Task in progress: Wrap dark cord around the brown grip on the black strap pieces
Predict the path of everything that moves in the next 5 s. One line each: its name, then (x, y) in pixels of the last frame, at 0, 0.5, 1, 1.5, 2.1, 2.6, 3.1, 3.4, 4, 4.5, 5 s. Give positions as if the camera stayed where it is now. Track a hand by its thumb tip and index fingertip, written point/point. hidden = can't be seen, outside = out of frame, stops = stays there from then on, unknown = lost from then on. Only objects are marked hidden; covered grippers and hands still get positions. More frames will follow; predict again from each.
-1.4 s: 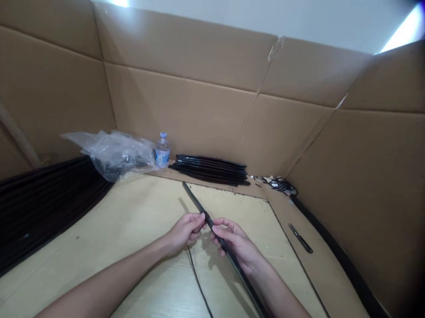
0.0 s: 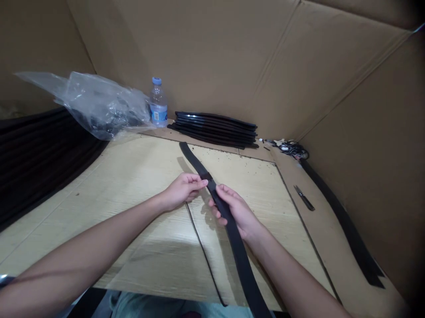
left hand: (208, 181)/(198, 188) (207, 180)/(198, 190) (207, 178)/(196, 186) (208, 181)/(199, 189) (212, 188)/(203, 195) (216, 190)/(206, 201) (217, 190)/(210, 198) (214, 188)/(208, 198) (210, 184)/(205, 195) (210, 187)/(201, 195) (213, 186)/(205, 197)
right hand: (215, 188)/(217, 191) (209, 199)/(210, 196) (215, 188)/(217, 193) (209, 199)/(212, 195) (219, 185)/(212, 192) (220, 184)/(216, 194) (223, 181)/(216, 192) (222, 183)/(215, 193) (214, 196)/(212, 196) (214, 194)/(219, 199) (218, 184)/(213, 195)

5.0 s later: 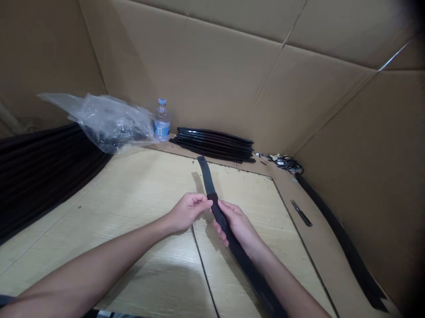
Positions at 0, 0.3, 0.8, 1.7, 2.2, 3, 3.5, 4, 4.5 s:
long curved black strap piece: (224, 225) (224, 225) (223, 226) (221, 225) (223, 224) (211, 234) (214, 232) (223, 225) (227, 221)
right hand: (218, 199)/(212, 210) (219, 199)/(211, 211) (217, 200)/(214, 218) (213, 211)/(215, 215) (219, 204)/(221, 212) (208, 214)/(208, 225) (212, 210)/(214, 224) (223, 204)/(226, 218) (225, 200)/(229, 209)

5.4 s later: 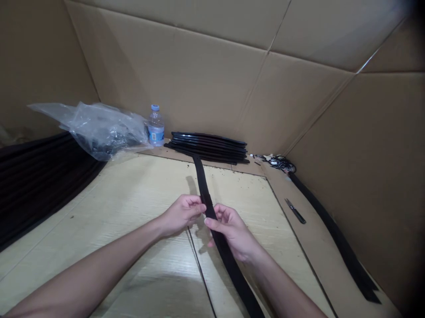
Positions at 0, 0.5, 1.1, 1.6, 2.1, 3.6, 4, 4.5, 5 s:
long curved black strap piece: (216, 231) (217, 232) (217, 222) (216, 226) (214, 212) (210, 206) (210, 208) (210, 205) (208, 210)
left hand: (208, 206)/(205, 212) (208, 205)/(207, 212) (204, 197)/(198, 206) (205, 200)/(194, 210) (206, 191)/(193, 202) (202, 188)/(192, 198) (202, 188)/(191, 198) (199, 184)/(191, 197) (201, 188)/(191, 199)
right hand: (205, 221)/(210, 218) (205, 216)/(214, 215) (211, 209)/(207, 201) (204, 215)/(202, 212) (207, 215)/(210, 203) (211, 207)/(216, 211) (206, 214)/(212, 219) (215, 202)/(213, 209) (204, 220)/(208, 217)

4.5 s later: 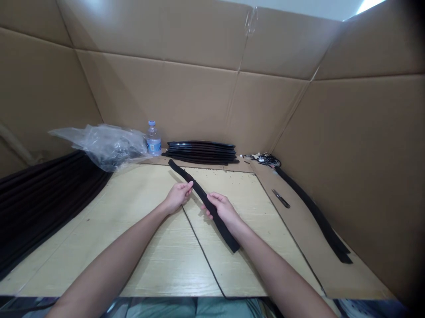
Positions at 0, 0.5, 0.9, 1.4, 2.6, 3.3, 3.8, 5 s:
right hand: (207, 193)/(206, 200) (198, 208)/(202, 207) (200, 204)/(206, 201) (201, 202)/(202, 202) (207, 195)/(211, 199) (197, 208)/(200, 204) (203, 199)/(205, 199) (206, 194)/(203, 196)

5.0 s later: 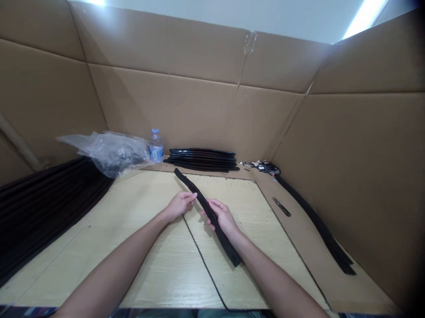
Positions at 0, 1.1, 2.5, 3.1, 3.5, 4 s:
right hand: (208, 201)/(204, 202) (205, 206)/(206, 207) (203, 209)/(209, 207) (206, 204)/(204, 201) (202, 210)/(200, 200) (203, 209)/(201, 201)

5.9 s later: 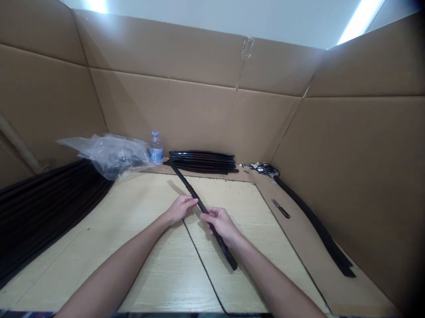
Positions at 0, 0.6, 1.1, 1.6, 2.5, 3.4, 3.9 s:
right hand: (200, 215)/(201, 214) (207, 205)/(206, 205) (199, 215)/(200, 208) (197, 221)/(206, 214) (202, 214)/(203, 212) (202, 210)/(204, 209) (199, 219)/(209, 216)

